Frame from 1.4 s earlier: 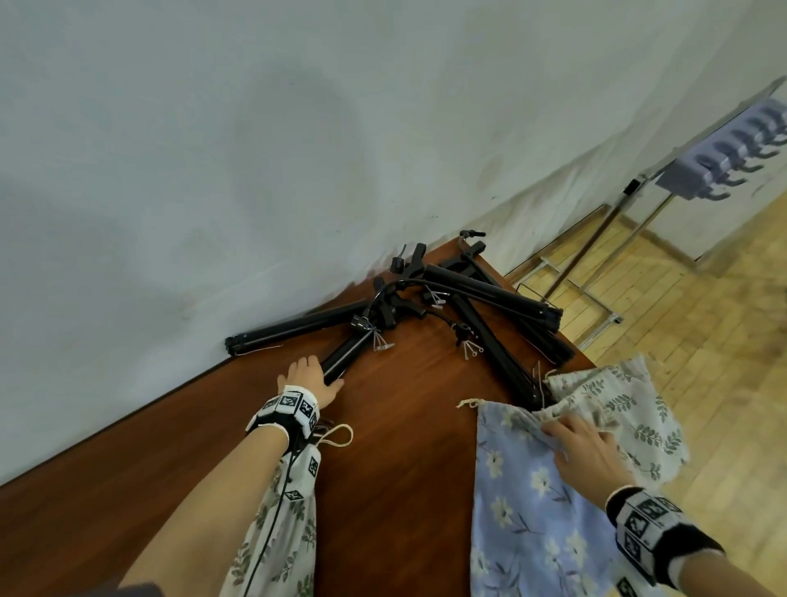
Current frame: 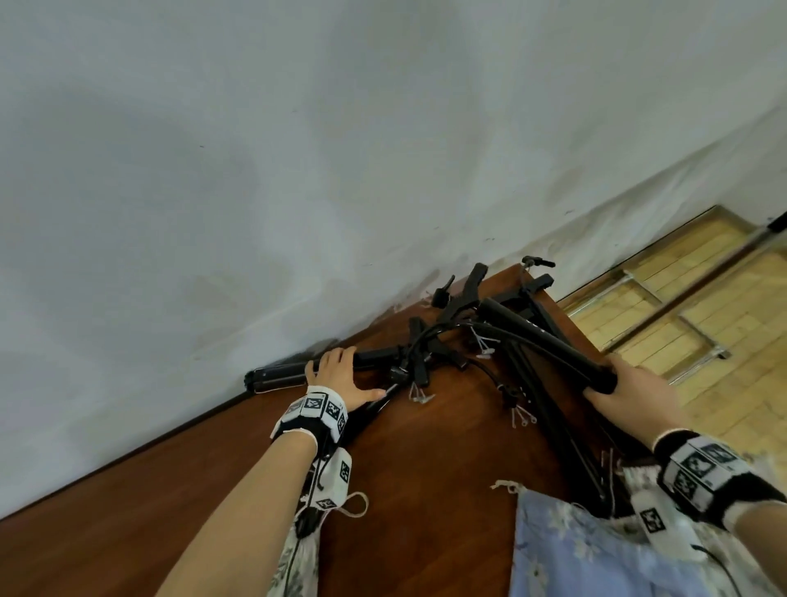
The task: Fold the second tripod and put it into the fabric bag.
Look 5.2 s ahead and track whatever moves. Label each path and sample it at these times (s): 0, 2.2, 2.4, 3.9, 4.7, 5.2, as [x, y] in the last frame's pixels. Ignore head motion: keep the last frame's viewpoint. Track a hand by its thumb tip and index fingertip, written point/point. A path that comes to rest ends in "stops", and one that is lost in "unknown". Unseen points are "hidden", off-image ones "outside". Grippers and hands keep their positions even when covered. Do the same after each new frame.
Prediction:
black folded tripod (pump-like, T-handle): [541, 342] outside hidden outside outside outside
left hand: [384, 389]/[354, 346] [702, 513]/[683, 511] [775, 534]/[778, 560] [683, 459]/[645, 437] outside/[716, 490] outside/[772, 533]

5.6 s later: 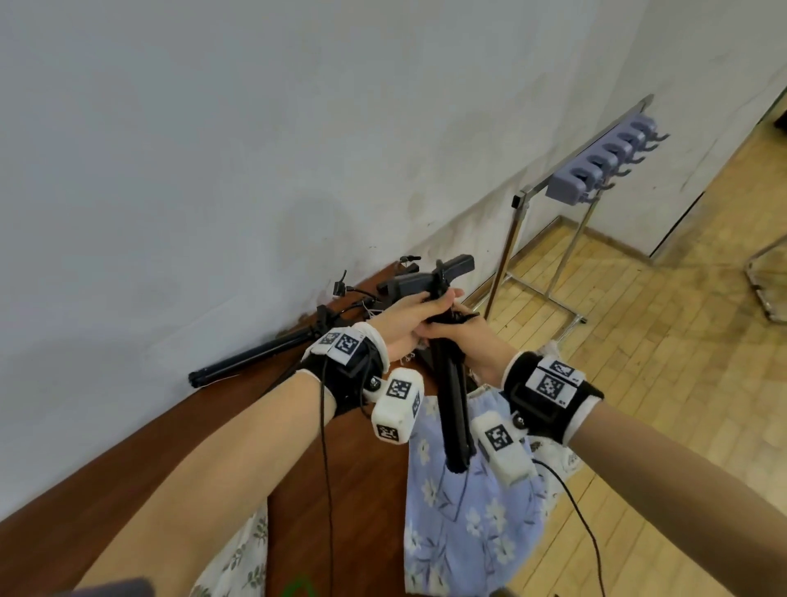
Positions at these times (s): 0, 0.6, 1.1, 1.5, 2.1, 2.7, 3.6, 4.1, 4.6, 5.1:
black folded tripod (pump-like, T-handle): [449, 373] [516, 342] [579, 402] [545, 423] [491, 414] [480, 486] [450, 454] [433, 438] [422, 412] [411, 391]
blue floral drawstring bag: [470, 502] [470, 502] [467, 494] [465, 494] [401, 427] [400, 437] [402, 346] [402, 298] [410, 344] [380, 400]
left hand: [458, 293]/[463, 300] [413, 326]/[416, 339] [436, 399]/[427, 408] [421, 424]/[421, 431] [402, 330]/[389, 345] [400, 362]/[395, 373] unknown
right hand: [416, 331]/[415, 308] [498, 306]/[502, 303] [552, 367]/[561, 363] [506, 381]/[511, 373] [442, 406]/[432, 387] [419, 465]/[409, 456] unknown

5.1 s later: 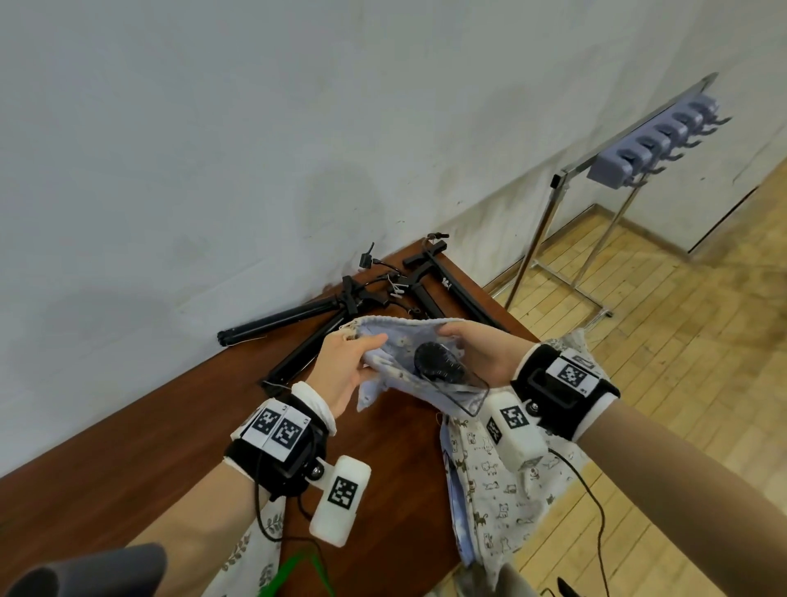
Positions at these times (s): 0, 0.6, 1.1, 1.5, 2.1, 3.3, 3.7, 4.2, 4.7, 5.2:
black folded tripod (pump-like, T-handle): [437, 362] [390, 361] [391, 341] [394, 338] [404, 322] [411, 328] [400, 337] [405, 344] [427, 333] [414, 317]
blue floral drawstring bag: [406, 367] [406, 380] [414, 375] [425, 362] [452, 364] [403, 386] [422, 391] [420, 400] [428, 384] [413, 377]
left hand: [384, 342]/[388, 345] [373, 344]/[379, 344] [400, 312]/[380, 304] [403, 317]/[383, 299] [419, 322]/[401, 308] [338, 322]/[329, 345] [374, 295]/[379, 316] [422, 346]/[404, 270] [448, 337]/[429, 273] [423, 310]/[435, 298]
right hand: [429, 331]/[424, 346] [403, 350]/[396, 355] [404, 329]/[399, 346] [457, 360]/[480, 374] [502, 300]/[502, 321] [394, 306]/[400, 288] [380, 324]/[389, 316] [394, 312]/[398, 329] [419, 271]/[440, 299] [424, 238]/[396, 281]

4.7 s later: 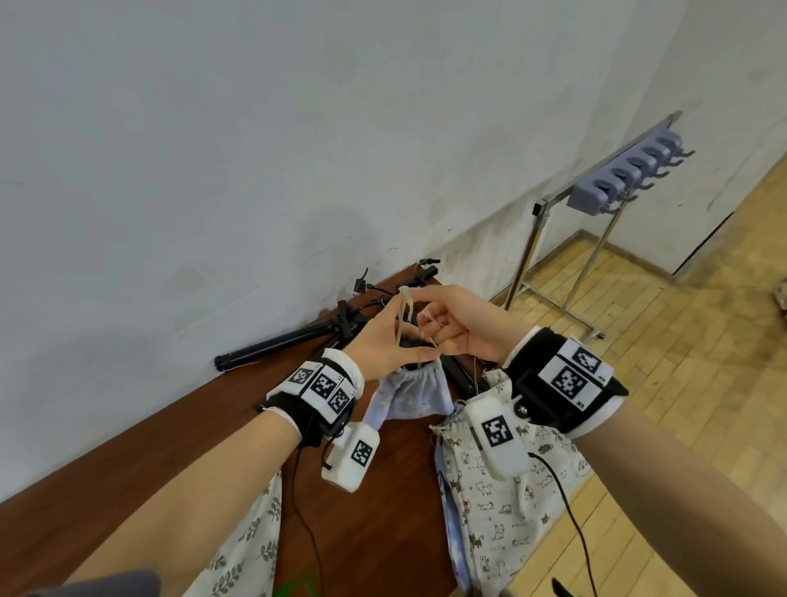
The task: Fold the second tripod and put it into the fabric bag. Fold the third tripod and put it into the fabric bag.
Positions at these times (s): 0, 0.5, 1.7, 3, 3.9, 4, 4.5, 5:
black folded tripod (pump-like, T-handle): [416, 351] [404, 336] [321, 412] stops
blue floral drawstring bag: [412, 391] [402, 384] [319, 532] [302, 512] stops
cream animal-print drawstring bag: [502, 502] [502, 502] [502, 502] [506, 480] [465, 457] [435, 457] [418, 471] [424, 467]
left hand: [436, 355]/[418, 295] [412, 329]/[424, 318] [324, 533]/[295, 485] [459, 446]/[458, 420] [423, 352]/[385, 376] [388, 357]/[357, 376] [302, 383]/[302, 373] [307, 347]/[302, 324]
right hand: [407, 293]/[426, 318] [410, 262]/[386, 302] [281, 476]/[284, 489] [517, 417]/[510, 413] [502, 378]/[492, 388] [472, 378]/[459, 390] [397, 395]/[390, 380] [433, 413]/[427, 410]

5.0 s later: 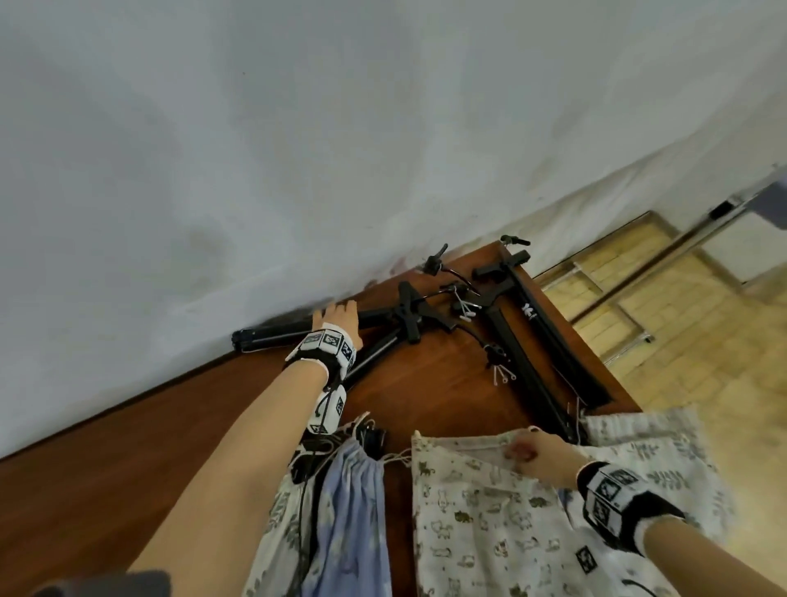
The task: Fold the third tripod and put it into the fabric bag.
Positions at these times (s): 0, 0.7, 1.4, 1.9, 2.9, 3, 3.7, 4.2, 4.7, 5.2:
black folded tripod (pump-like, white logo): [322, 325] [299, 291] [557, 553] [561, 526] [555, 518] [571, 519] [603, 575] outside outside [580, 594]
left hand: [356, 340]/[351, 304] [334, 292]/[321, 277] [615, 527]/[609, 481] [584, 423]/[597, 430] [575, 385]/[520, 362] [617, 400]/[557, 355] [733, 474]/[661, 465] [673, 504]/[658, 501] [738, 431]/[686, 450] [712, 422]/[664, 427]
right hand: [517, 465]/[506, 455] [525, 455]/[520, 451] [696, 443]/[648, 390] [754, 396]/[742, 369] outside outside [767, 324]/[757, 340] [688, 336]/[724, 368] [679, 339]/[691, 356] [658, 354]/[664, 366]

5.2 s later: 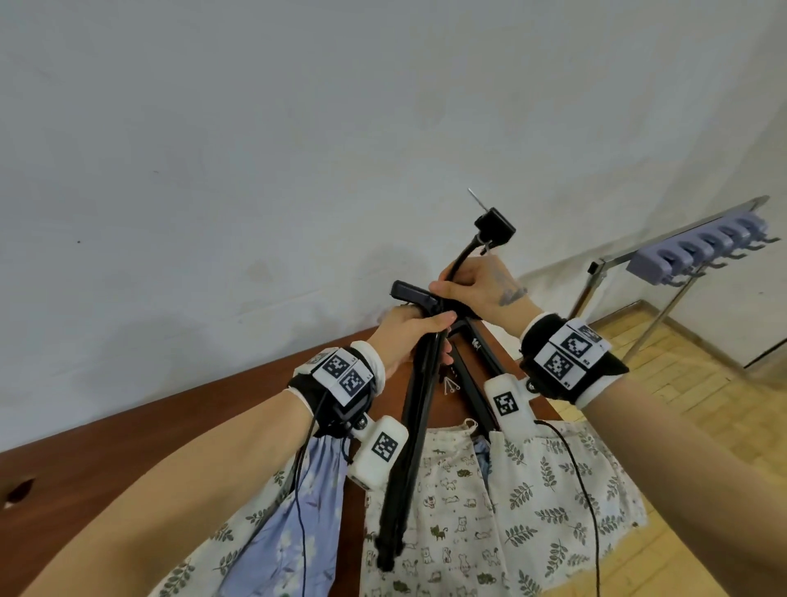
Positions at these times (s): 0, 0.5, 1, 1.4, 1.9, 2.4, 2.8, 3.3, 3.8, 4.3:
black folded tripod (pump-like, white logo): [413, 422] [402, 420] [433, 397] [387, 384] [415, 356] [440, 356] [517, 334] [534, 422] [469, 430] [444, 477]
cream animal-print drawstring bag: [440, 517] [440, 517] [440, 517] [440, 517] [440, 517] [440, 517] [440, 517] [424, 512] [408, 440] [381, 430]
left hand: [454, 314]/[450, 329] [447, 337]/[454, 349] [435, 293]/[450, 306] [430, 322]/[428, 328] [431, 296]/[408, 302] [453, 328]/[459, 311] [379, 394]/[385, 399] [389, 426]/[374, 427] [421, 382]/[410, 382] [377, 367]/[383, 367]
right hand: [429, 285]/[438, 293] [462, 266]/[482, 283] [472, 297]/[453, 298] [476, 293]/[471, 288] [406, 364]/[438, 293] [428, 339]/[435, 319] [514, 299]/[524, 299] [559, 370]/[569, 373] [482, 337]/[464, 353] [423, 366]/[420, 378]

